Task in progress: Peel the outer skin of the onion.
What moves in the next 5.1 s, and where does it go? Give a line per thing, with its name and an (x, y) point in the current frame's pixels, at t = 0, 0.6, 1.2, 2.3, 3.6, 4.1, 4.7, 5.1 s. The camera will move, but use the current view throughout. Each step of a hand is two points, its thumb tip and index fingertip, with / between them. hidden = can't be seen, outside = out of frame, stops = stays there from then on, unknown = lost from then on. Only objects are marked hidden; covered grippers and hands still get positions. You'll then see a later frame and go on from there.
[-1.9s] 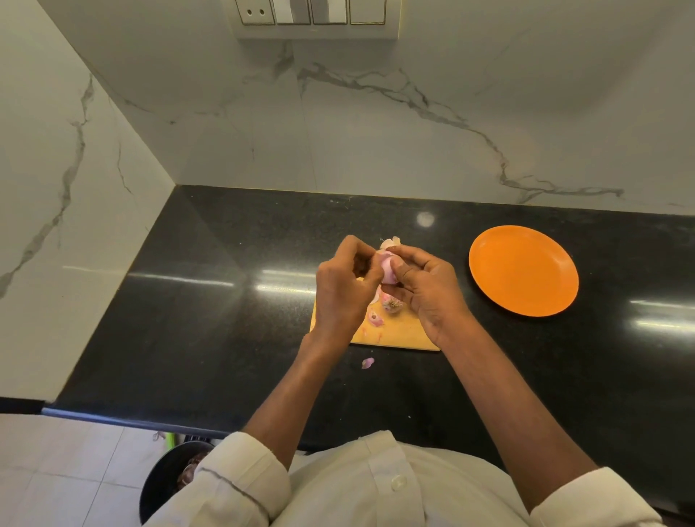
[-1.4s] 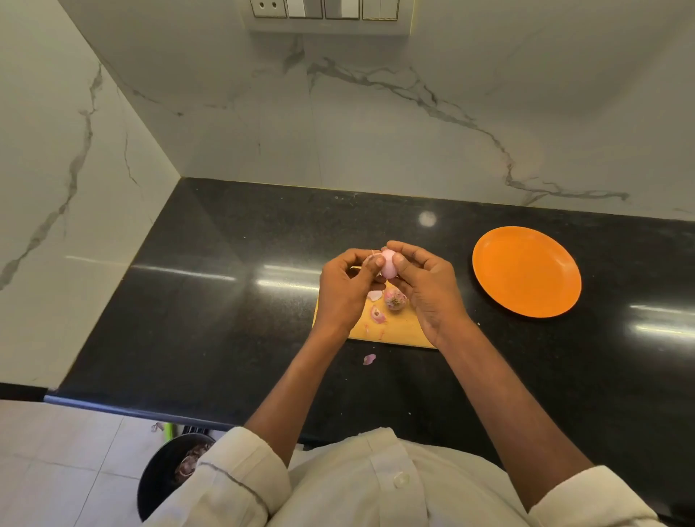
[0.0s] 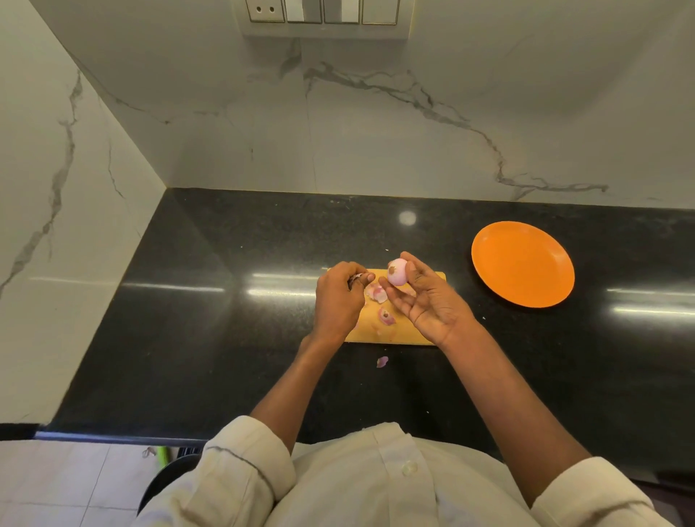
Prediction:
small pink onion: (399, 272) (408, 275) (423, 279) (397, 270) (388, 268) (394, 270) (387, 275) (398, 263)
left hand: (364, 274)/(368, 280) (392, 273)/(396, 271) (376, 273)/(388, 292) (398, 273)/(391, 258) (385, 274)/(378, 257) (382, 274)/(380, 265) (385, 282)/(379, 271) (383, 265)/(383, 252)
right hand: (403, 269)/(398, 261) (413, 273)/(412, 265) (423, 290)/(425, 263) (396, 283)/(401, 257) (395, 279)/(393, 252) (404, 267)/(395, 252) (389, 279)/(388, 258) (405, 260)/(399, 245)

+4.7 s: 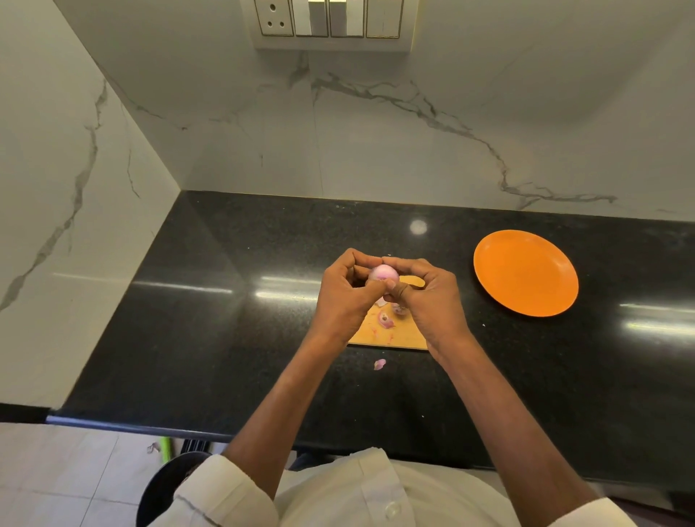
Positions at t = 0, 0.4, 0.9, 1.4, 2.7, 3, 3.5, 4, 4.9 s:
small pink onion: (383, 276) (394, 265) (392, 268) (394, 264) (405, 244) (403, 245) (405, 233) (411, 234) (402, 238)
left hand: (381, 283)/(376, 272) (379, 266)/(380, 253) (390, 267)/(386, 260) (386, 259)/(384, 259) (396, 241)/(390, 236) (391, 241)/(389, 239) (400, 232)/(386, 239) (404, 233)/(395, 234) (389, 236)/(392, 232)
right hand: (385, 280)/(384, 259) (401, 262)/(396, 247) (400, 254)/(390, 247) (397, 249)/(389, 247) (411, 236)/(407, 224) (411, 234)/(407, 223) (411, 233)/(407, 218) (416, 233)/(414, 219) (412, 241)/(410, 226)

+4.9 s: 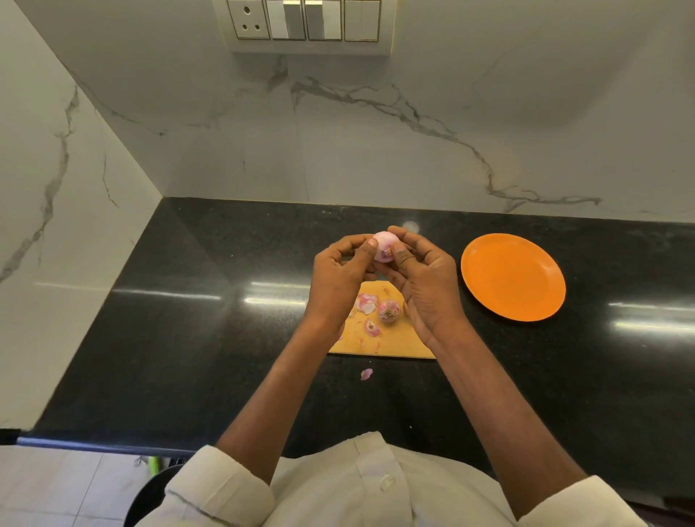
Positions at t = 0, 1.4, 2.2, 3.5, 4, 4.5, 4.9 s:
small pink onion: (384, 247) (388, 249) (386, 262) (380, 272) stops
left hand: (370, 245)/(375, 240) (368, 254)/(370, 248) (383, 262)/(375, 256) (370, 268)/(371, 261) (369, 268)/(371, 264) (354, 274)/(360, 269) (381, 279)/(377, 258)
right hand: (395, 250)/(392, 234) (399, 250)/(389, 236) (396, 254)/(383, 252) (391, 262)/(377, 254) (390, 261)/(380, 254) (390, 273)/(386, 262) (391, 277)/(385, 257)

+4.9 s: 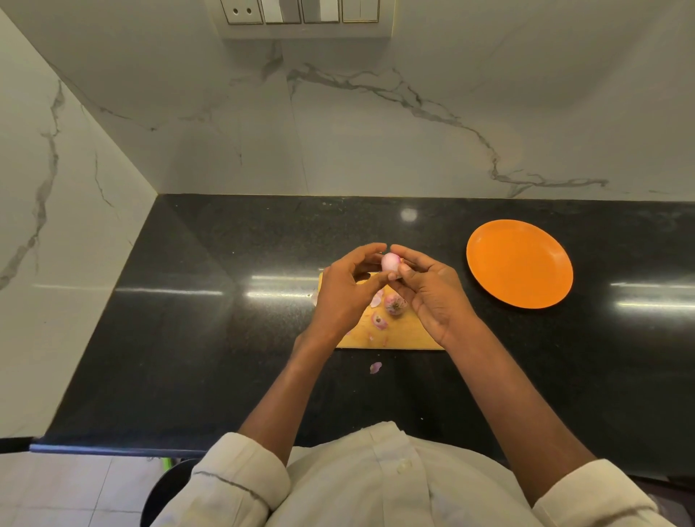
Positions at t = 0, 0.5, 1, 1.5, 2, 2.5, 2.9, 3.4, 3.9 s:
left hand: (389, 274)/(384, 251) (387, 263)/(383, 258) (386, 262)/(383, 244) (382, 265)/(383, 247) (372, 266)/(375, 261) (380, 260)/(383, 252) (394, 265)/(387, 256) (387, 261)/(384, 259) (381, 253)/(377, 252)
right hand: (399, 271)/(392, 251) (396, 261)/(395, 250) (401, 255)/(396, 245) (403, 253)/(397, 251) (407, 252)/(401, 255) (405, 268)/(393, 249) (395, 268)/(388, 243) (392, 265)/(389, 244) (390, 260)/(388, 238)

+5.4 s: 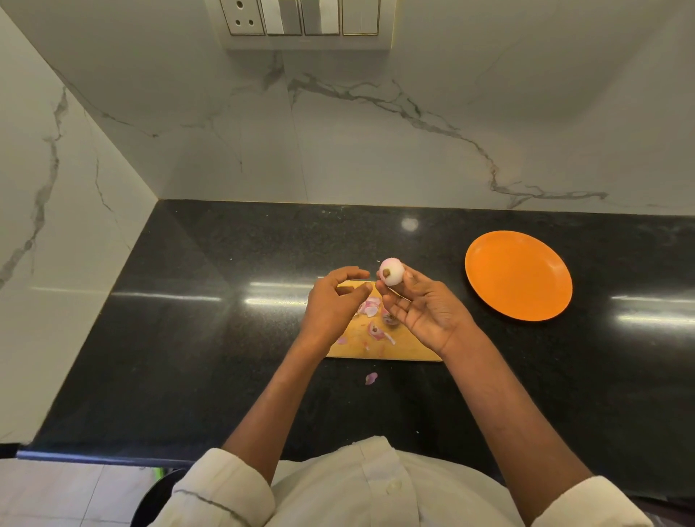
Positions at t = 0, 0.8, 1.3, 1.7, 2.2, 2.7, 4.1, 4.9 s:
small pink onion: (391, 272) (386, 263) (381, 265) (387, 259) (388, 261) (389, 257) (393, 260) (392, 266)
left hand: (370, 283)/(370, 273) (383, 265)/(377, 250) (364, 261)/(367, 256) (375, 262)/(372, 251) (385, 263)/(374, 258) (389, 267)/(380, 243) (381, 261)/(374, 247) (380, 273)/(378, 267)
right hand: (400, 280)/(390, 268) (392, 262)/(392, 244) (386, 265)/(381, 245) (393, 261)/(388, 242) (392, 265)/(392, 247) (402, 262)/(397, 243) (401, 261)/(392, 248) (402, 261)/(393, 256)

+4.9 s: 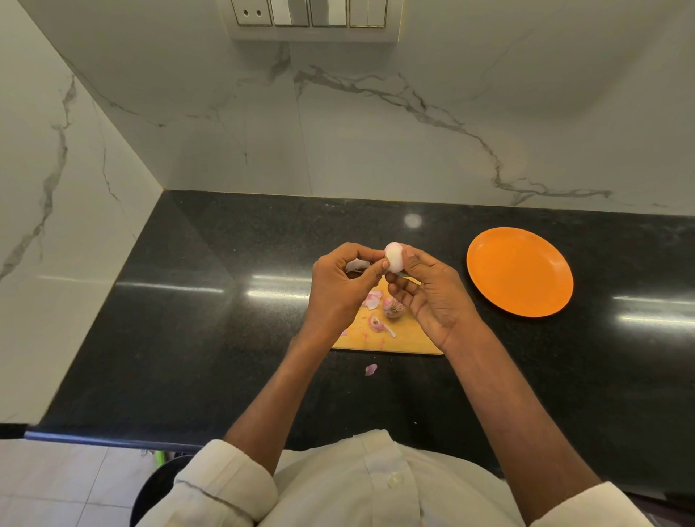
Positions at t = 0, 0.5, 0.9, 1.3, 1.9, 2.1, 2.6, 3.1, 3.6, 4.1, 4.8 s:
small pink onion: (394, 258) (387, 255) (398, 252) (393, 259) (391, 284) (391, 284) (384, 275) (388, 272) (384, 269) (387, 267) (381, 267)
left hand: (382, 264)/(380, 258) (375, 259)/(374, 256) (387, 262)/(384, 252) (384, 261)/(381, 261) (348, 293)/(361, 282) (364, 278)/(371, 271) (387, 275)/(383, 265) (383, 270)/(377, 269) (373, 260)/(368, 256) (382, 269)/(380, 257) (355, 262)/(356, 263)
right hand: (403, 253)/(395, 248) (396, 255)/(390, 241) (410, 246)/(400, 248) (404, 249)/(393, 254) (392, 290)/(392, 271) (391, 294)/(393, 270) (391, 272)/(388, 258) (387, 270)/(388, 254) (385, 272)/(383, 255) (392, 265)/(392, 252) (390, 265)/(380, 256)

